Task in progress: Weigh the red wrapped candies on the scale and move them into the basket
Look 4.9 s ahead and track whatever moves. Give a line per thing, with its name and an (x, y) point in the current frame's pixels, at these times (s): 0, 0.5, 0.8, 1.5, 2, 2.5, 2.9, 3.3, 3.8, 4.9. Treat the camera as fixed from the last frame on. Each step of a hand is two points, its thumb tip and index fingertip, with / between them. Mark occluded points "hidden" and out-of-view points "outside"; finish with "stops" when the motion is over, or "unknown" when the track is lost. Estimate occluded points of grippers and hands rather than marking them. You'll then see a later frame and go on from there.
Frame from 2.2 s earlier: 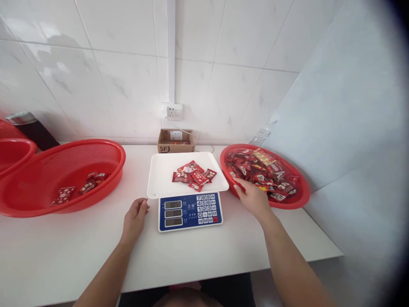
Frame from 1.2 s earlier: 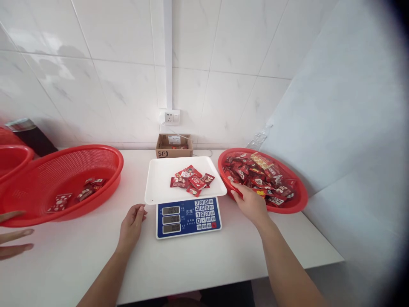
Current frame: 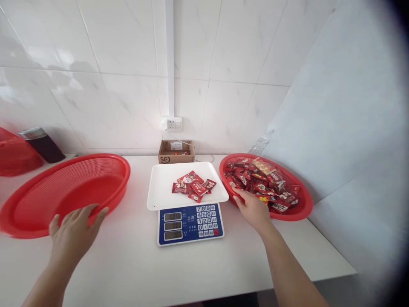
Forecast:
red plastic basket: (67, 193) (87, 191) stops
small dark red candy: (180, 188) (180, 188) (172, 180) (116, 195) (116, 195) (116, 195) (116, 195) (116, 195) (116, 195) hidden
red and cream candy packet: (190, 180) (190, 180) (190, 180) (192, 179) (123, 165) (101, 195) stops
small red and white candy: hidden hidden hidden hidden (201, 180) (160, 177) (124, 188) (124, 188) (124, 188) hidden
red wrapped candies: hidden hidden hidden hidden (207, 190) (209, 188) (204, 187) (199, 182) (176, 187) (122, 191)
left hand: (106, 210)/(98, 206) (180, 192)/(184, 184) (167, 184)/(171, 177) (187, 183)/(189, 176) (134, 167)/(134, 161) (161, 180)/(161, 176) (158, 185)/(157, 177) (196, 188)/(195, 175) (174, 178)/(174, 177) (128, 179)/(128, 170)
right hand: (237, 196)/(233, 189) (237, 196)/(232, 188) (237, 196)/(232, 188) (203, 193)/(197, 192) (209, 181)/(209, 182) (205, 190)/(201, 182) (204, 189)/(198, 188) (203, 179)/(201, 175) (194, 190)/(193, 179) (239, 181)/(236, 175)

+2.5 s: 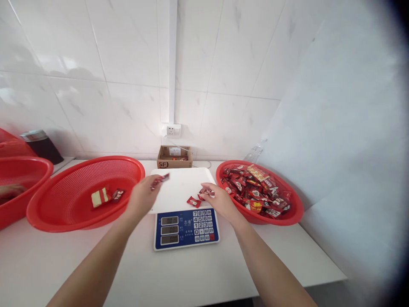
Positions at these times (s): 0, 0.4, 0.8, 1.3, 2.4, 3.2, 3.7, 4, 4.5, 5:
small red and white candy: (160, 180) (125, 190) (125, 190) (125, 190) hidden hidden hidden hidden hidden hidden
red wrapped candies: (206, 193) (201, 191) (197, 186) (176, 189) (125, 192) (125, 192) (125, 192) (125, 192) hidden hidden
dark red candy: hidden hidden hidden hidden hidden (231, 182) (206, 183) (187, 184) stops
bright red candy with white logo: hidden hidden hidden hidden hidden (231, 179) (214, 175) (201, 172) (201, 193) (201, 193)
dark red candy with white lettering: hidden hidden hidden hidden hidden hidden hidden hidden (213, 177) (188, 198)
left hand: (161, 183)/(161, 179) (157, 188)/(157, 181) (194, 192)/(193, 180) (173, 181)/(173, 181) (129, 182)/(128, 173) (132, 216)/(132, 209) (130, 213)/(133, 211) stops
right hand: (202, 194)/(199, 187) (201, 194)/(196, 193) (200, 183)/(199, 179) (192, 193)/(191, 183) (235, 186)/(232, 180) (229, 185)/(231, 184) unknown

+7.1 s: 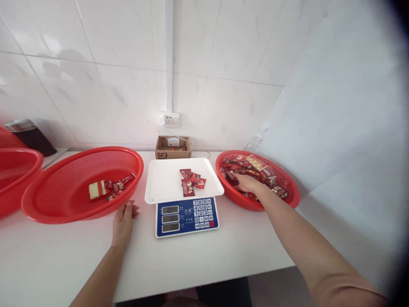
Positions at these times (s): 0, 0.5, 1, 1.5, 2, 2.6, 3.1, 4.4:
red candy with yellow lettering: hidden (236, 162) (188, 171) (171, 180) stops
dark red and white candy: hidden hidden (200, 166) (206, 168) (197, 181) stops
right hand: (234, 188)/(231, 180) (238, 166)/(237, 164) (193, 171)/(196, 170) (202, 171)/(200, 164) (220, 177)/(217, 168) (233, 189)/(230, 184) (233, 189)/(230, 184) (195, 184)/(195, 177)

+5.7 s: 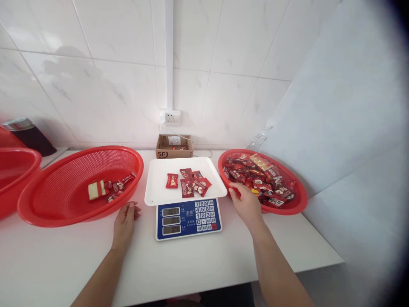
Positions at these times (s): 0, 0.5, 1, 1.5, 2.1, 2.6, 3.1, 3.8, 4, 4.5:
red plastic basket: hidden hidden hidden (46, 179) (68, 190) (65, 194) stops
dark red candy with white lettering: (187, 188) (187, 188) (187, 188) (187, 188) (187, 188) (187, 188) (187, 188) (187, 190) (179, 183) (90, 199)
red candy with yellow lettering: (172, 181) (172, 181) (172, 181) (172, 181) (172, 181) (173, 181) (117, 172) (65, 214) stops
dark red and white candy: (199, 188) (199, 188) (199, 188) (199, 188) (199, 188) (199, 188) (199, 188) (199, 187) (190, 182) (111, 192)
left hand: (134, 204)/(137, 204) (133, 204)/(137, 204) (133, 204)/(137, 204) (101, 190)/(88, 180) (120, 206)/(116, 196) (178, 183)/(180, 180) (125, 172)/(128, 172) (193, 184)/(186, 179) (180, 176)/(175, 173) (152, 173)/(150, 168)

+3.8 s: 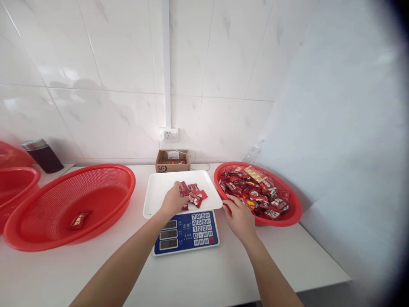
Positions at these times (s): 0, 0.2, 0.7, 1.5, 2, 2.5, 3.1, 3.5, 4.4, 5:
dark red candy: (183, 188) (183, 188) (183, 188) (191, 190) (196, 190) (164, 185) hidden hidden hidden hidden
bright red candy with white logo: (203, 195) (203, 195) (203, 195) (202, 194) (205, 196) (175, 174) (115, 203) stops
dark red candy with white lettering: (184, 203) (176, 196) (93, 212) (93, 212) (93, 212) (93, 212) hidden hidden hidden hidden
dark red and white candy: (195, 200) (186, 195) (113, 204) (113, 204) (113, 204) (113, 204) hidden hidden hidden hidden
left hand: (190, 197)/(183, 192) (177, 188)/(173, 186) (151, 187)/(149, 182) (191, 191)/(196, 191) (204, 197)/(201, 194) (168, 180)/(171, 180) (117, 203)/(117, 196) (137, 226)/(138, 220) (136, 220)/(136, 220) (137, 222)/(138, 221)
right hand: (227, 206)/(223, 203) (227, 205)/(223, 203) (227, 206)/(223, 203) (227, 206)/(223, 203) (227, 206)/(223, 203) (226, 207)/(223, 203) (235, 197)/(229, 189) (243, 207)/(234, 197) (232, 185)/(232, 185) (234, 184)/(232, 185)

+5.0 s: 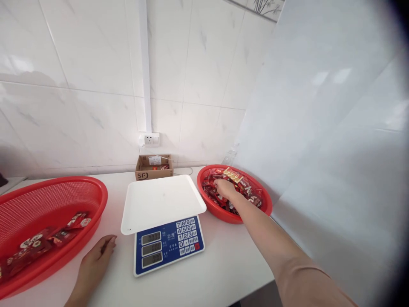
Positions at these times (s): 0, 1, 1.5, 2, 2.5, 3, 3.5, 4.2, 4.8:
red and orange snack packet: (215, 183) (152, 200) stops
pair of red and white candies: hidden hidden hidden (223, 189) (196, 187) (179, 196) stops
right hand: (216, 187)/(214, 188) (222, 202)/(216, 192) (216, 202)/(208, 192) (222, 194)/(220, 186) (196, 191)/(197, 181) (185, 190)/(182, 180) (221, 203)/(220, 196) (220, 201)/(218, 199) (220, 202)/(221, 203)

